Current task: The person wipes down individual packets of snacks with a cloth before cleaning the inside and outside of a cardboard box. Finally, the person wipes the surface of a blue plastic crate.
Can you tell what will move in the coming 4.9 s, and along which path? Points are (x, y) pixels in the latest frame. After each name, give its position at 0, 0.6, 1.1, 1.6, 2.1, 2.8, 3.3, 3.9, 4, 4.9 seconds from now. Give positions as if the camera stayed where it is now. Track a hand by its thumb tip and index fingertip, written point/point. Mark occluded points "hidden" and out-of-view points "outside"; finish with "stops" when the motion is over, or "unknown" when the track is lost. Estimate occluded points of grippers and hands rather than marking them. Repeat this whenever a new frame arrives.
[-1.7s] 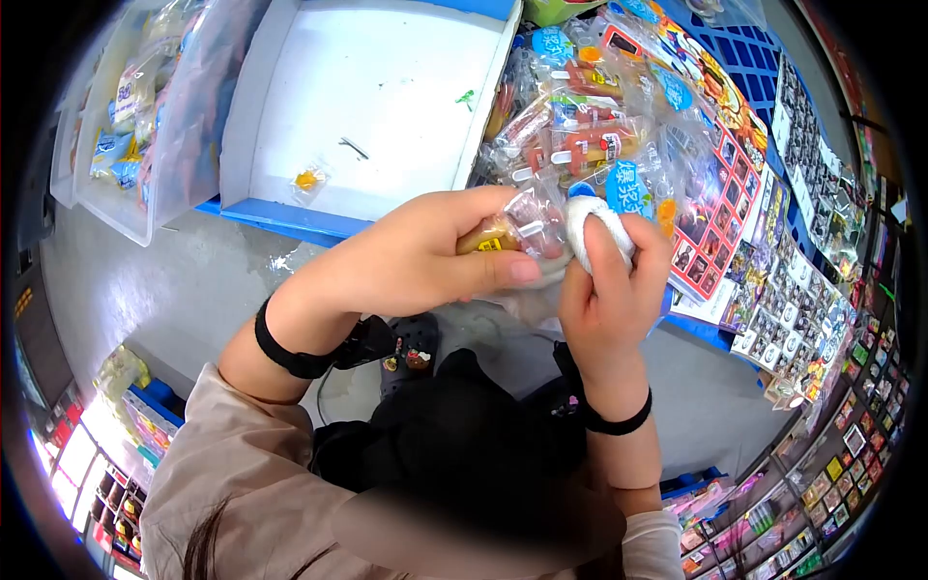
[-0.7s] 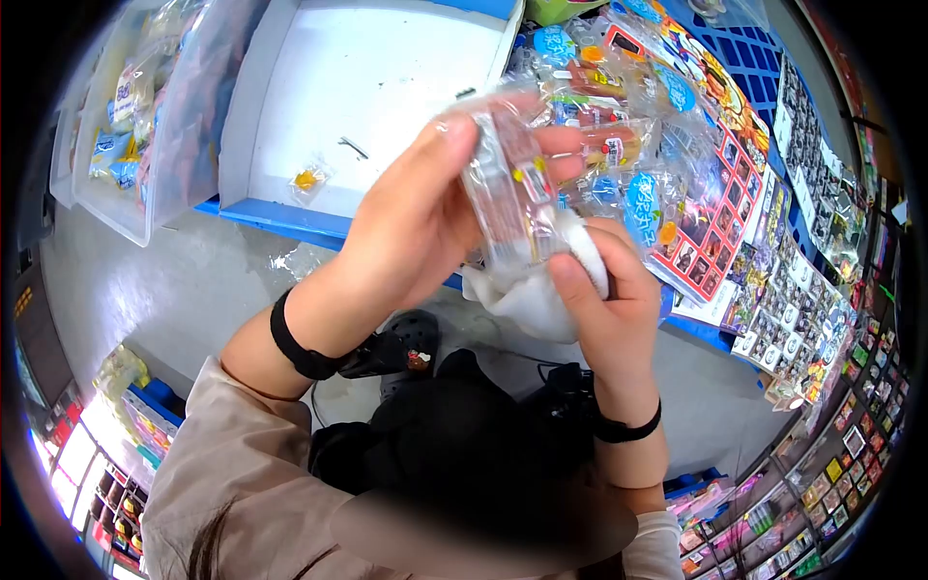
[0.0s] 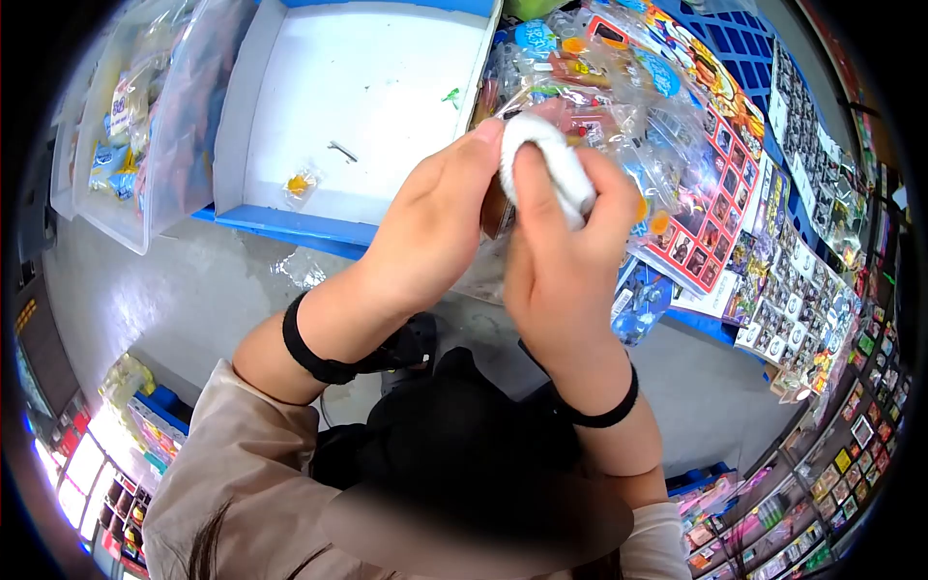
white cloth: (542, 174) (542, 200) (513, 245) (536, 239) (555, 288) (540, 282) (541, 279) (555, 251) (560, 251) (536, 266)
clear packet of red and yellow jelly sticks: (503, 167) (522, 141) (484, 132) (495, 117) (684, 155) (665, 169) stops
small wrapped orange candy: (297, 186) (297, 186) (297, 186) (297, 186) (296, 185) (294, 185) (408, 199) (548, 213) (543, 204) (525, 265)
left hand: (486, 123)/(540, 130) (480, 94)/(550, 85) (424, 68)/(488, 43) (509, 104)/(549, 100) (665, 188)/(702, 152) (299, 200)/(279, 163) (395, 213)/(402, 187) (521, 225)/(530, 181) (523, 222)/(532, 177) (498, 241)/(494, 231)
right hand: (524, 204)/(517, 147) (544, 220)/(525, 183) (505, 270)/(499, 253) (526, 262)/(520, 240) (585, 320)/(587, 303) (592, 305)/(591, 282) (575, 300)/(578, 271) (588, 249)/(607, 195) (585, 256)/(605, 206) (543, 281)/(543, 249)

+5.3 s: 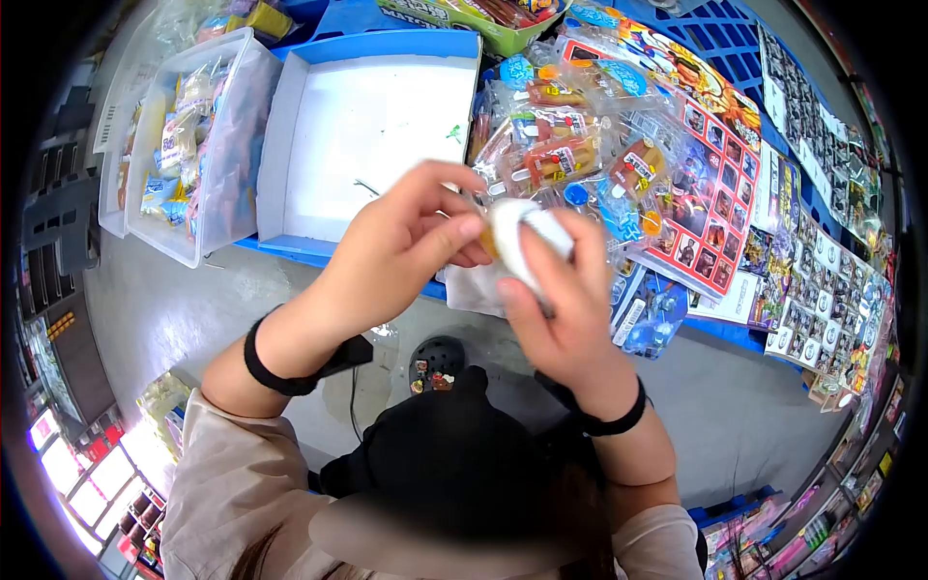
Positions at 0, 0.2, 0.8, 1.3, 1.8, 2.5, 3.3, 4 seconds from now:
white cloth: (510, 254) (506, 244) (492, 245) (476, 251) (499, 292) (539, 334) (536, 323) (541, 330)
small wrapped orange candy: (486, 238) (485, 204) (465, 205) (448, 206) (571, 156) hidden hidden hidden
blue and white cardboard box: (371, 145) (371, 145) (371, 145) (371, 145) (371, 145) (347, 133) (385, 155) (419, 158)
left hand: (474, 211)/(485, 198) (474, 227)/(481, 177) (449, 202)/(475, 185) (446, 193)/(463, 171) (582, 171)/(596, 115) (312, 313)/(317, 300) (354, 302)/(366, 292) (303, 184)/(293, 168)
right hand: (506, 278)/(511, 228) (503, 260)/(500, 220) (492, 259)/(482, 225) (475, 278)/(467, 259) (533, 321)/(511, 305) (578, 361)/(557, 352) (582, 338)/(562, 322) (585, 356)/(566, 339)

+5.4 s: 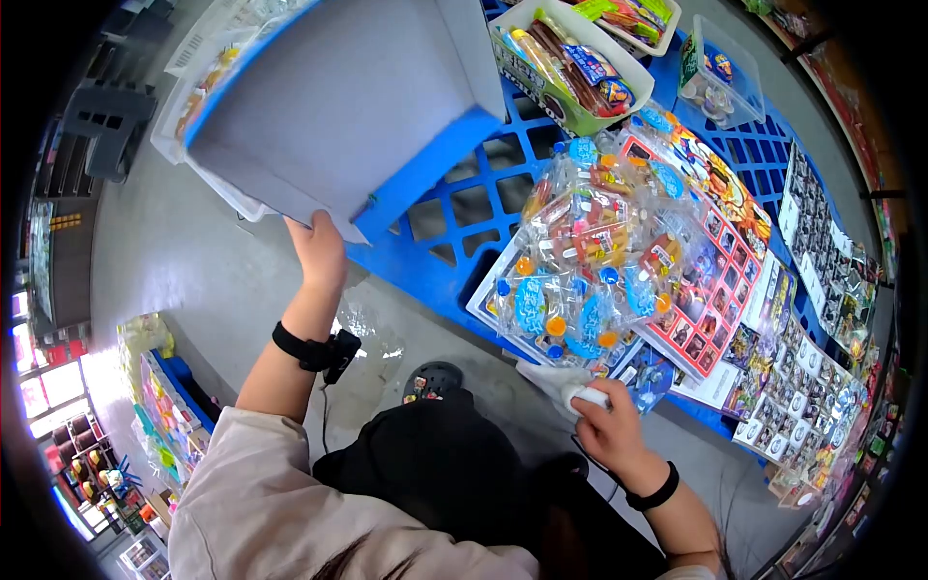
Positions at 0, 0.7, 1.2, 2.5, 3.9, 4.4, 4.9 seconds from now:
white cloth: (563, 386) (670, 430) (685, 401) (557, 353) (694, 407) (775, 424) (768, 499)
blue and white cardboard box: (348, 109) (367, 117) (371, 122) (362, 412) (590, 201) (640, 128) (616, 98)
left hand: (325, 212)/(306, 181) (328, 210)/(317, 188) (311, 214)/(308, 194) (289, 254)/(332, 234) (339, 244)/(416, 184) (512, 64)/(522, 82) (490, 29)/(473, 20)
right hand: (582, 417)/(574, 401) (749, 501)/(767, 471) (740, 461)/(752, 448) (484, 403)/(485, 383) (752, 303)/(750, 280) (839, 423)/(846, 391) unknown

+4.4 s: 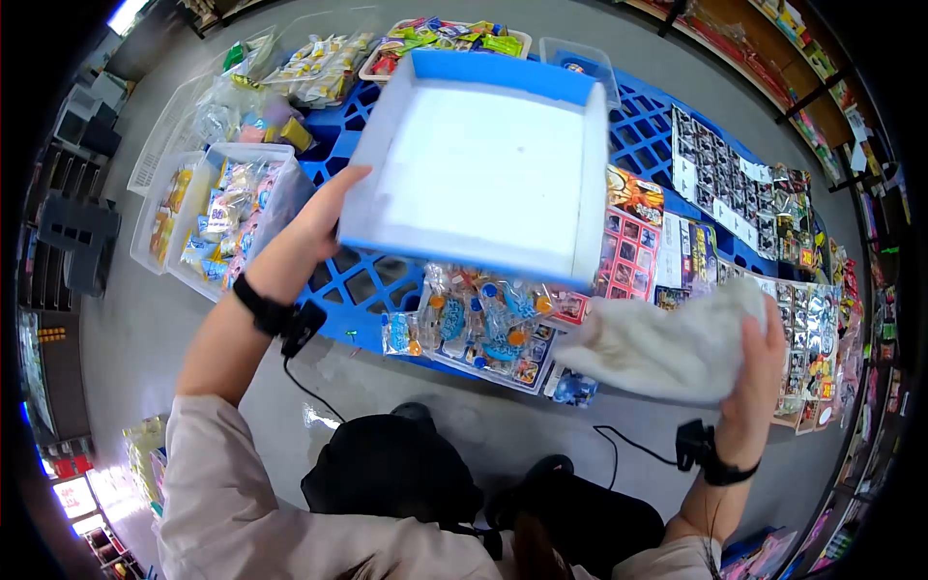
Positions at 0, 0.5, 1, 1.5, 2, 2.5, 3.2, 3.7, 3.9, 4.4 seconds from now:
white cloth: (670, 345) (668, 404) (615, 356) (633, 364) (603, 365) (338, 279) (319, 310) (307, 310) (349, 337) (338, 335)
blue and white cardboard box: (481, 167) (471, 147) stops
clear pouch with blue label and orange cap: (402, 333) (402, 333) (404, 333) (510, 251) (496, 252) stops
left hand: (367, 163)/(385, 169) (357, 136)/(348, 130) (390, 353)/(399, 305) (481, 267)/(498, 237) (349, 350)/(351, 335) (379, 375)/(386, 302) (293, 349)/(293, 332) (272, 356)/(273, 339) (310, 372)/(316, 356) (292, 363)/(293, 348)
right hand: (741, 314)/(745, 285) (759, 412)/(766, 341) (708, 367)/(738, 303) (735, 379)/(727, 314) (739, 396)/(707, 307) (344, 240)/(348, 205) (311, 282)/(303, 271) (299, 336)/(296, 332) (347, 354)/(342, 348) (347, 334)/(326, 319)

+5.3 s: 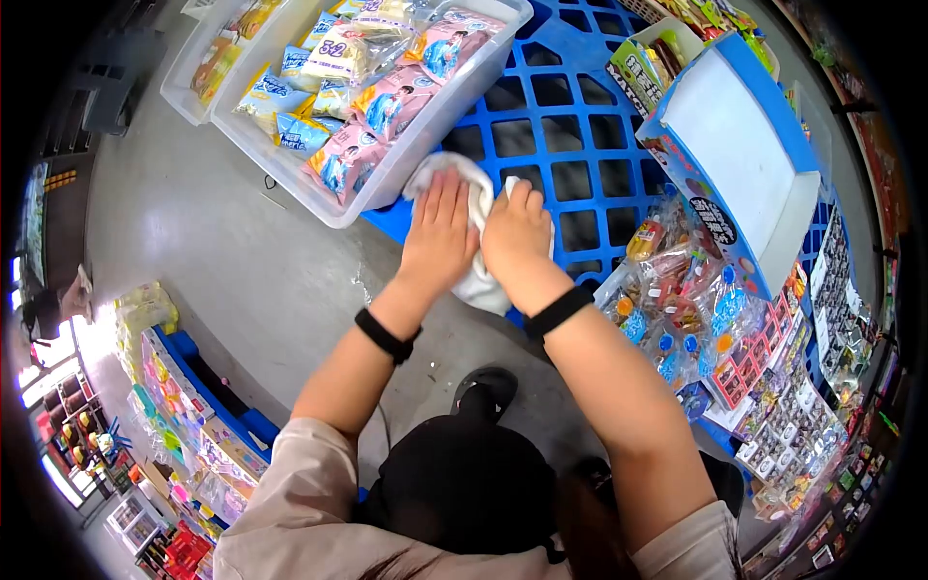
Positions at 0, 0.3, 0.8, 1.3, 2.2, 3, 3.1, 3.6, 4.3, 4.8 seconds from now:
white cloth: (473, 225) (484, 229) (523, 198) (537, 182) (581, 97) (570, 109) (573, 111) (569, 109) (580, 137) (591, 140)
left hand: (474, 232)/(462, 184) (485, 231)/(478, 182) (523, 190)/(506, 141) (555, 127)/(535, 86) (545, 83)/(549, 52) (549, 90)/(533, 51) (553, 82)/(536, 46) (581, 107)/(564, 70) (597, 146)/(614, 113) (613, 151)/(622, 118)
right hand: (499, 220)/(505, 188) (521, 273)/(519, 227) (565, 252)/(570, 202) (580, 211)/(584, 174) (582, 170)/(593, 134) (566, 175)/(569, 156) (568, 174)/(571, 151) (574, 187)/(575, 158) (584, 211)/(591, 188) (597, 198)/(613, 172)

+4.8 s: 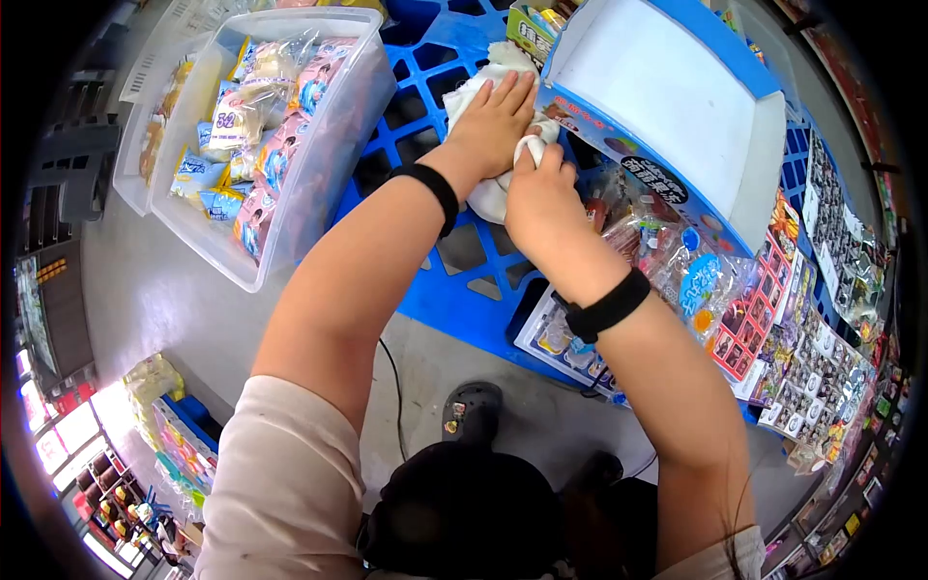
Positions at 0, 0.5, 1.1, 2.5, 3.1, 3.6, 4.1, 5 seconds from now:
white cloth: (500, 128) (465, 185) (478, 164) (474, 213) (449, 247) (430, 266) (430, 285) (414, 265)
left hand: (531, 132)/(534, 93) (491, 245)/(474, 201) (502, 226)/(501, 175) (459, 273)/(476, 233) (416, 308)/(436, 266) (396, 326)/(418, 286) (393, 345)/(418, 302) (403, 314)/(390, 273)
right hand: (517, 189)/(531, 156) (526, 169)/(554, 135) (545, 118)/(555, 92) (536, 168)/(557, 135) (518, 201)/(534, 186) (472, 291)/(484, 268) (465, 327)/(468, 306) (443, 312)/(442, 286)

